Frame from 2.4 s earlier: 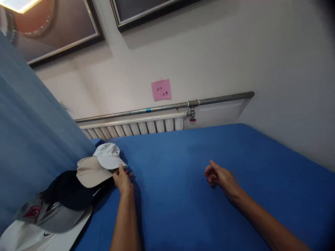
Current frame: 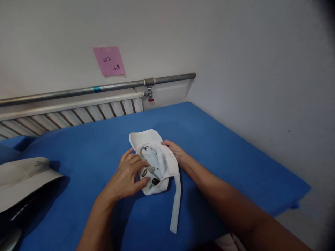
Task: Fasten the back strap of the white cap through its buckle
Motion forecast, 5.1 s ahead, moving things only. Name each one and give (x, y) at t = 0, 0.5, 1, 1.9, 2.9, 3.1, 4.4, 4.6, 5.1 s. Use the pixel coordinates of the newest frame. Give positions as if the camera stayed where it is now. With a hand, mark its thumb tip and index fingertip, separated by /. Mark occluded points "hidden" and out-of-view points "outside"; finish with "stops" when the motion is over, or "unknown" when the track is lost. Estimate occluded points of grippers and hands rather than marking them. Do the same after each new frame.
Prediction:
white cap with brass buckle strap: (155, 162) (153, 160) (144, 159) (140, 160) (146, 158) (147, 158) (146, 159) (146, 159) (146, 165)
left hand: (148, 177)/(152, 167) (139, 177)/(138, 169) (130, 164)/(130, 160) (131, 161)/(133, 158) (137, 161)/(137, 161) (138, 162)/(138, 161) (139, 158)/(138, 160) (135, 160)/(138, 156) (139, 164)/(136, 161)
right hand: (160, 145)/(154, 146) (161, 145)/(157, 145) (171, 167)/(160, 171) (146, 152)/(145, 155) (144, 163)/(144, 164) (144, 163)/(144, 165) (140, 164)/(144, 167) (143, 159)/(146, 161) (150, 161)/(152, 162)

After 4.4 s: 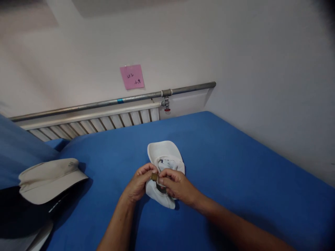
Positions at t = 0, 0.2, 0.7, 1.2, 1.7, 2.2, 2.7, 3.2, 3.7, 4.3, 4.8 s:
white cap with brass buckle strap: (165, 172) (165, 172) (164, 177) (164, 179) (162, 182) (162, 176) (163, 174) (164, 174) (165, 171) stops
left hand: (157, 169)/(155, 172) (153, 172)/(156, 167) (157, 177)/(154, 173) (152, 184)/(149, 179) (148, 184)/(146, 177) (156, 175)/(153, 175) (159, 173)/(155, 174) (164, 181)/(162, 177) (153, 175)/(152, 172) (156, 176)/(155, 170) (156, 175)/(155, 170)
right hand: (158, 177)/(161, 180) (161, 171)/(164, 174) (168, 174)/(169, 176) (172, 182)/(174, 182) (167, 178)/(171, 176) (160, 171)/(160, 171) (157, 181)/(154, 183) (160, 172)/(159, 173) (164, 172)/(164, 173) (161, 176)/(162, 174) (160, 175)/(161, 175)

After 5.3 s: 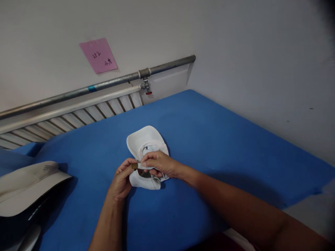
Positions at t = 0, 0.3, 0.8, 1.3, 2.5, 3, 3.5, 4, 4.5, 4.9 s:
white cap with brass buckle strap: (147, 156) (147, 157) (148, 158) (148, 159) (148, 161) (147, 162) (146, 163) (146, 163) (145, 160) (144, 163)
left hand: (137, 164)/(136, 163) (137, 165)/(138, 164) (137, 166)/(137, 163) (135, 170)/(135, 165) (141, 173)/(139, 169) (131, 160)/(141, 166) (143, 171)/(140, 177) (141, 171)/(137, 176) (140, 169)/(144, 164) (139, 172)/(140, 174)
right hand: (142, 164)/(142, 164) (142, 165)/(142, 164) (142, 167)/(141, 162) (147, 170)/(143, 162) (147, 173)/(144, 166) (152, 167)/(149, 162) (145, 176)/(154, 174) (141, 173)/(154, 172) (150, 160)/(156, 160) (147, 164)/(144, 159)

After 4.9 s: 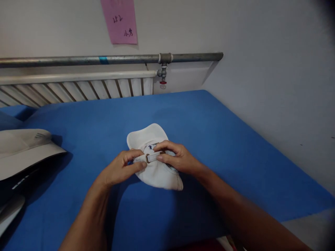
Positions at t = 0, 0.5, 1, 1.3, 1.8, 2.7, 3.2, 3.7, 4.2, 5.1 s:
left hand: (147, 164)/(147, 166) (148, 165)/(153, 163) (146, 153)/(150, 153) (144, 158)/(145, 149) (150, 162)/(148, 149) (151, 164)/(149, 152) (150, 162)/(147, 152) (149, 159)/(148, 152) (147, 161)/(148, 161) (154, 168)/(154, 167)
right hand: (158, 157)/(155, 152) (156, 160)/(154, 161) (157, 165)/(157, 166) (156, 162)/(155, 164) (155, 160)/(157, 163) (154, 162)/(153, 165) (155, 162)/(152, 159) (155, 158)/(154, 157) (158, 160)/(156, 156) (159, 162)/(161, 165)

